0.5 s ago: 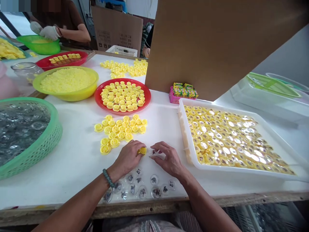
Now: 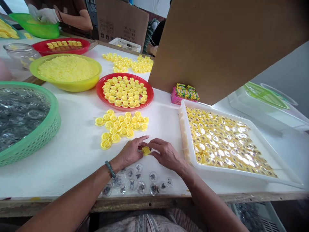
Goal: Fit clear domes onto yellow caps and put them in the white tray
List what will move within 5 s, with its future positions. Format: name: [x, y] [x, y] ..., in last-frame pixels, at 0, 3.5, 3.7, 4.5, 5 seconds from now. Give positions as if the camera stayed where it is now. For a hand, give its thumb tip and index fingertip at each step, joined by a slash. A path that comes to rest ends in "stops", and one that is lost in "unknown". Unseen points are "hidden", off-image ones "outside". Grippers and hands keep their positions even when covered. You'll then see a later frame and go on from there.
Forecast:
clear plastic dome with dark print: [148, 150] [241, 142] hidden hidden hidden
yellow plastic cap: [146, 151] [240, 142] hidden hidden hidden
clear plastic dome with dark print: hidden hidden hidden [149, 169] [146, 146]
right hand: [153, 152]/[144, 146] [237, 142]/[237, 135] [234, 141]/[231, 132] [152, 173]/[148, 175] [148, 147]/[149, 146]

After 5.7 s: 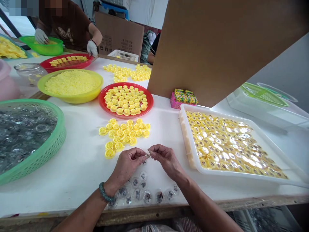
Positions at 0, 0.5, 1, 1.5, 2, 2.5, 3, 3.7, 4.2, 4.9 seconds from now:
clear plastic dome with dark print: [148, 155] [146, 154] [145, 152] [143, 160] [146, 162] [147, 160] [147, 159] [148, 162] [155, 156] [150, 155]
yellow plastic cap: [119, 146] [119, 146] [119, 146] [119, 146] [119, 146] [119, 146] [119, 146] [125, 150] [140, 155] [144, 155]
left hand: [148, 156]/[147, 156] [143, 153]/[144, 154] [143, 154]/[143, 149] [141, 155]/[142, 149] [148, 160]/[144, 152] [148, 159]/[146, 150] [143, 155]/[141, 148] [127, 154]/[129, 146] [140, 158]/[140, 153] [144, 158]/[147, 153]
right hand: [150, 153]/[149, 153] [148, 156]/[149, 151] [150, 154]/[148, 149] [145, 164]/[146, 159] [146, 168]/[143, 157] [148, 165]/[146, 154] [149, 163]/[145, 154] [147, 167]/[146, 160] [152, 161]/[152, 153] [150, 160]/[147, 153]

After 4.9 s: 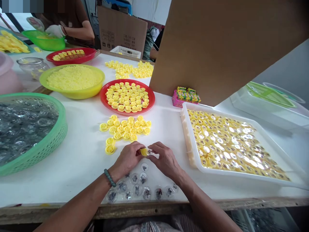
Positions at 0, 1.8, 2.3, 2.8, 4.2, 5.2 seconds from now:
clear plastic dome with dark print: [150, 152] [147, 154] [241, 155] hidden hidden hidden
yellow plastic cap: [144, 152] [145, 154] [241, 156] hidden hidden hidden
clear plastic dome with dark print: hidden hidden hidden hidden [139, 196] [117, 185]
right hand: [150, 156]/[147, 150] [148, 159]/[149, 156] [236, 157]/[235, 153] [232, 158]/[228, 149] [142, 199]/[142, 200] [122, 189]/[128, 170]

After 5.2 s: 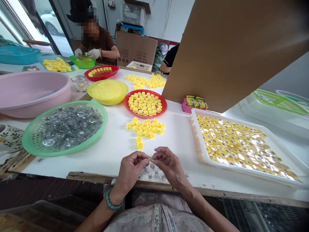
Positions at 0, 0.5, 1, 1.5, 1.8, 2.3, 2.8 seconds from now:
clear plastic dome with dark print: [150, 159] [152, 154] [148, 155] [159, 151] [162, 148] [153, 145] [153, 146]
yellow plastic cap: [140, 146] [140, 146] [140, 146] [146, 147] [150, 147] [151, 146] [152, 148]
left hand: [150, 159]/[148, 158] [153, 155]/[150, 153] [148, 154]/[147, 156] [146, 149]/[147, 148] [146, 149]/[150, 139] [148, 147]/[152, 145] [150, 146]/[153, 146]
right hand: [154, 160]/[156, 151] [154, 161]/[154, 152] [148, 160]/[145, 155] [158, 153]/[157, 148] [161, 151]/[160, 145] [154, 146]/[150, 144] [154, 150]/[154, 148]

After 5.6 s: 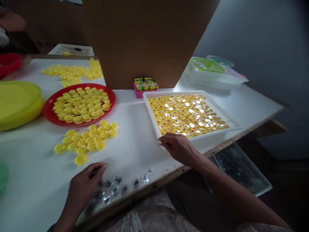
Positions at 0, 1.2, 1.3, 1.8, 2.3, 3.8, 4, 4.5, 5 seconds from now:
clear plastic dome with dark print: hidden hidden hidden [109, 168] [103, 181] [94, 182] [93, 184] [93, 186] [90, 183]
right hand: [162, 144]/[160, 145] [140, 167]/[137, 169] [135, 165]/[132, 167] [111, 166]/[112, 173] [106, 192]/[92, 180] [92, 192]/[92, 179] [92, 192]/[92, 182] [93, 187]/[100, 184] [93, 183]/[93, 180]

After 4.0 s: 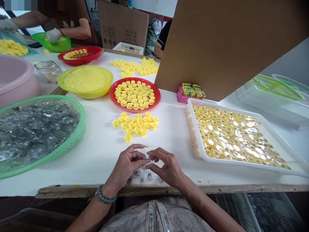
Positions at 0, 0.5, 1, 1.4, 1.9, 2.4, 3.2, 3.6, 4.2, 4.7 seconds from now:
clear plastic dome with dark print: [149, 159] [149, 160] [147, 157] [143, 155] [135, 152] [138, 151] [149, 152] [149, 151] [151, 151] [151, 154]
yellow plastic cap: [128, 138] [128, 138] [128, 138] [128, 138] [128, 138] [128, 138] [128, 138] [129, 137] [129, 137] [143, 154]
left hand: [149, 159]/[146, 147] [147, 160]/[144, 147] [147, 159]/[146, 156] [142, 155]/[138, 154] [136, 151]/[136, 151] [137, 150]/[139, 149] [133, 149]/[137, 150] [130, 141]/[134, 139] [131, 141]/[130, 134] [144, 155]/[149, 143]
right hand: [147, 165]/[147, 158] [150, 162]/[153, 162] [150, 158]/[150, 156] [143, 159]/[141, 152] [137, 157]/[134, 149] [139, 154]/[137, 148] [148, 154]/[146, 147] [148, 154]/[146, 147] [149, 154]/[148, 148] [153, 157]/[146, 151]

